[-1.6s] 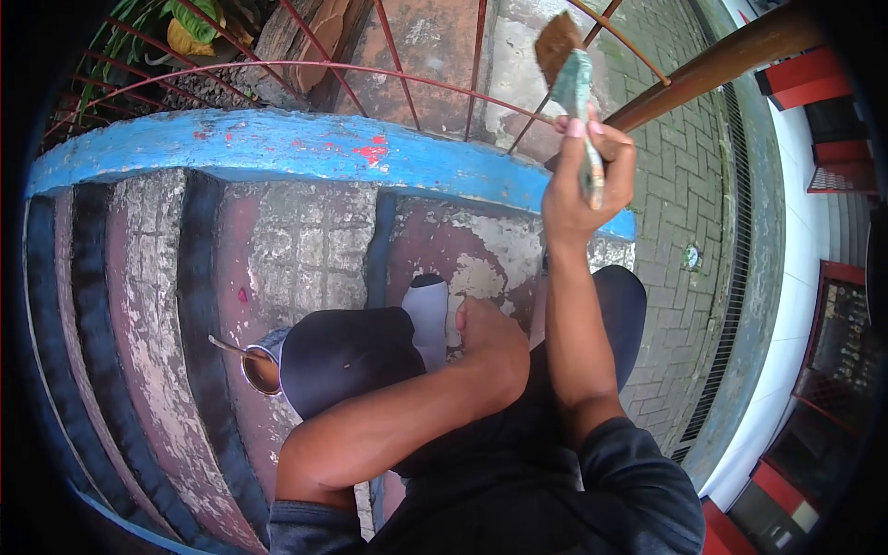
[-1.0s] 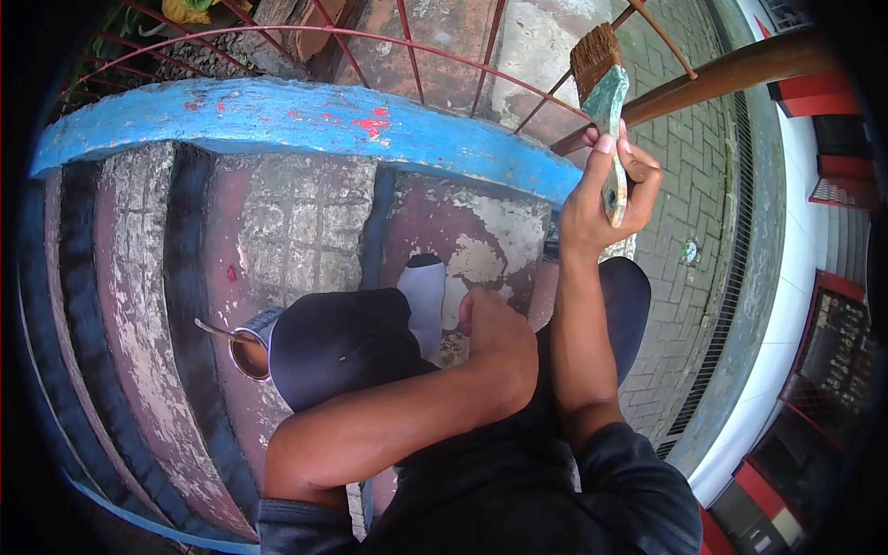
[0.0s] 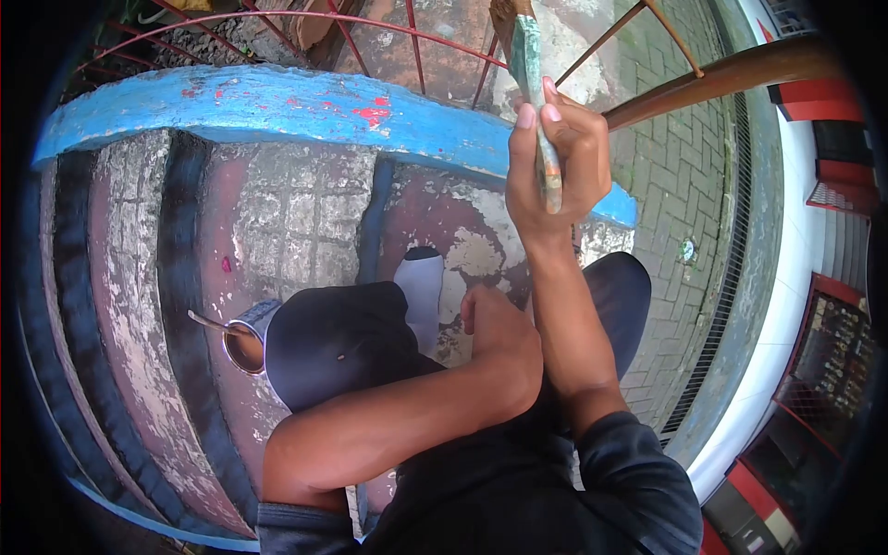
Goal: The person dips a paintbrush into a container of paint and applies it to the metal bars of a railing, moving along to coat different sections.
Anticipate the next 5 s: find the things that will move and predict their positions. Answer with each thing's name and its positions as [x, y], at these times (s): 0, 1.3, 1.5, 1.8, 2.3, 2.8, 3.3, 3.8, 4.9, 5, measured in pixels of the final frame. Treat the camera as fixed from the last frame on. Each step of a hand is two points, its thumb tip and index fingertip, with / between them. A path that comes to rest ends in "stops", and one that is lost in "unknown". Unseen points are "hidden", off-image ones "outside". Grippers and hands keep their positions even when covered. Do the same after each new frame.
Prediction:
green-handled paintbrush: [530, 72] [586, 152] [578, 103] [481, 89] [552, 100] [479, 84] [543, 87] [512, 64] [525, 70] [554, 81]
left hand: [484, 370]/[486, 351] [525, 358]/[488, 328] [523, 371]/[487, 344] [513, 375]/[489, 349] [507, 378]/[486, 355] [503, 376]/[485, 356] [489, 370]/[482, 357] [484, 373]/[482, 357] [472, 376]/[480, 358] [472, 376]/[479, 357]
right hand: [528, 107]/[544, 117] [585, 179]/[591, 184] [573, 128]/[580, 130] [472, 123]/[480, 123] [539, 123]/[544, 125] [476, 125]/[481, 122] [531, 114]/[537, 117] [509, 95]/[518, 97] [528, 105]/[532, 108] [547, 113]/[553, 116]

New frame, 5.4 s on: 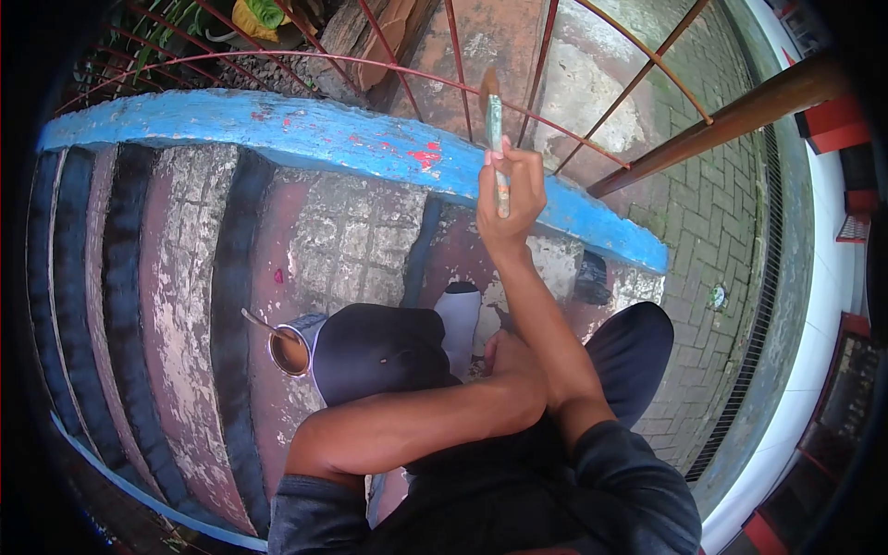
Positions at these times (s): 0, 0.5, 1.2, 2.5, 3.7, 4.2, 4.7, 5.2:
green-handled paintbrush: [495, 132] [597, 129] [466, 122] [485, 130] [576, 104] [571, 94] [559, 100] [560, 103]
left hand: [502, 402]/[507, 387] [494, 403]/[505, 383] [502, 396]/[508, 386] [502, 403]/[510, 383] [498, 396]/[505, 383] [500, 402]/[508, 380] [498, 400]/[507, 381] [550, 334]/[534, 323]
right hand: [488, 161]/[495, 163] [591, 156]/[594, 165] [465, 156]/[473, 161] [496, 157]/[501, 164] [585, 135]/[594, 143] [572, 132]/[580, 144] [563, 133]/[572, 141] [554, 138]/[564, 145]

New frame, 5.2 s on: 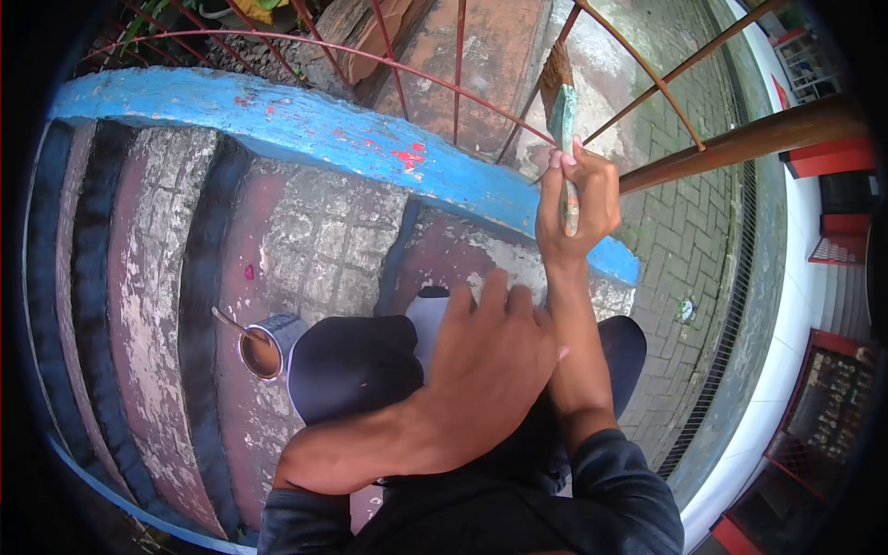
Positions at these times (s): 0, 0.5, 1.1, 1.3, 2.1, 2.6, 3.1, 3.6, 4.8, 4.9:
green-handled paintbrush: [565, 119] [548, 118] [567, 111] [479, 131] [505, 109] [592, 114] [555, 95] [605, 91] [580, 86] [551, 70]
left hand: [540, 351]/[525, 339] outside outside/[230, 528] outside/[233, 517] outside outside/[247, 537] outside/[309, 527] outside/[373, 534] outside/[406, 519] outside/[414, 524]
right hand: [554, 154]/[564, 162] [539, 156]/[552, 162] [556, 141]/[563, 149] [485, 171]/[494, 170] [497, 147]/[508, 148] [580, 150]/[594, 156] [533, 137]/[545, 144] [592, 134]/[605, 135] [559, 126]/[566, 137] [526, 117]/[534, 133]

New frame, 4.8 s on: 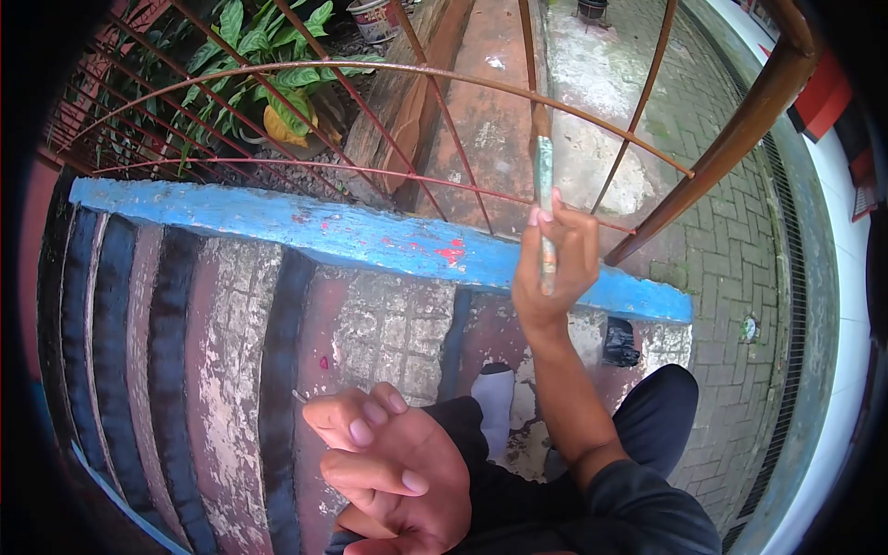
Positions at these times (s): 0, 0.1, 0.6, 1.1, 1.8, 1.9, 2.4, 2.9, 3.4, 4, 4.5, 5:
green-handled paintbrush: [544, 178] [515, 174] [563, 185] [521, 188] [548, 180] [530, 180] [580, 183] [567, 184] [516, 199] [574, 211] [555, 222] [584, 226]
left hand: outside/[406, 483] outside/[408, 483] outside/[410, 482] outside/[413, 479] outside/[417, 482] outside/[417, 481] outside/[418, 482] outside/[422, 488] outside/[440, 480] outside/[455, 476] outside/[483, 477] outside/[512, 464]
right hand: [537, 215]/[542, 225] [507, 218]/[514, 231] [559, 222]/[565, 231] [515, 229]/[522, 241] [542, 220]/[550, 224] [527, 220]/[535, 227] [565, 214]/[574, 219] [558, 218]/[566, 224] [526, 235]/[534, 240] [578, 233]/[583, 238] [557, 252]/[561, 251] [590, 249]/[592, 248]

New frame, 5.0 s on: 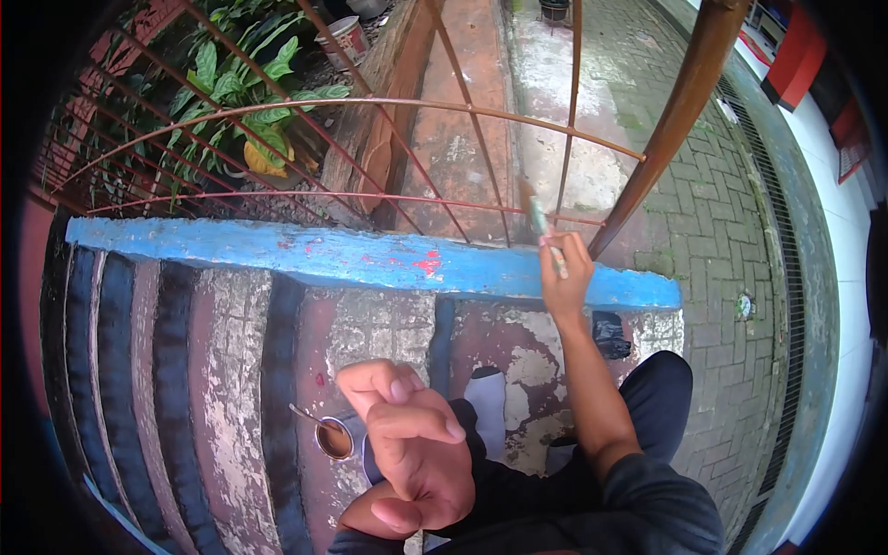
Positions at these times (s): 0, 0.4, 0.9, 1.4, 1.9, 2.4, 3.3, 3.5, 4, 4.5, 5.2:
green-handled paintbrush: [540, 222] [466, 278] [462, 282] [527, 276] [381, 328] [299, 440] [306, 453] [306, 453] [315, 439] [323, 440] [334, 440]
left hand: [371, 527]/[446, 431] [614, 452]/[590, 421] [610, 453]/[586, 433] [630, 415]/[610, 400] [614, 380]/[604, 372] [513, 358]/[490, 340] [505, 353]/[489, 347] [504, 352]/[490, 352] [504, 349]/[496, 352] [503, 358]/[494, 365] [502, 362]/[500, 364]
right hand: [548, 243]/[549, 242] [480, 298]/[484, 295] [477, 310]/[477, 305] [535, 293]/[540, 291] [399, 324]/[400, 316] [304, 432]/[300, 430] [308, 446]/[303, 437] [308, 447]/[302, 438] [321, 433]/[319, 428] [336, 436]/[331, 432] [352, 436]/[343, 434]

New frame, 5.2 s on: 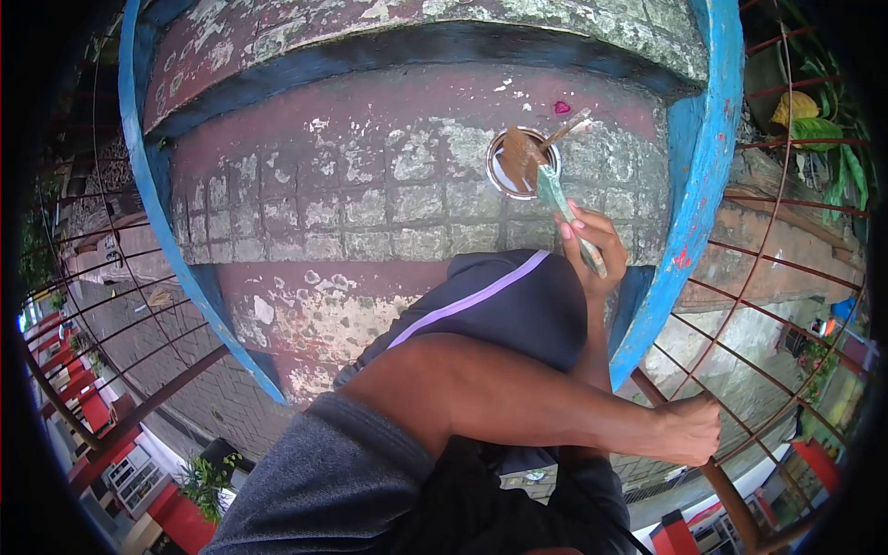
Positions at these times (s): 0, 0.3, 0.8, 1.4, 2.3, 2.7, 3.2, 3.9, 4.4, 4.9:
green-handled paintbrush: [552, 193] [569, 194] [575, 202] [631, 230] [742, 341] [740, 337] [733, 338] [738, 334] [743, 324] [702, 347]
left hand: [678, 442]/[673, 436] [678, 441]/[674, 436] [686, 424]/[693, 419] [676, 432]/[679, 422] [662, 452]/[665, 449] [658, 457]/[661, 453] stops
right hand: [565, 225]/[577, 223] [581, 226]/[593, 223] [585, 232]/[594, 231] [634, 259]/[641, 257] [724, 348]/[726, 356] [724, 341]/[724, 348] [718, 339]/[719, 347] [722, 334]/[724, 341] [730, 319]/[729, 327] [688, 355]/[686, 362]

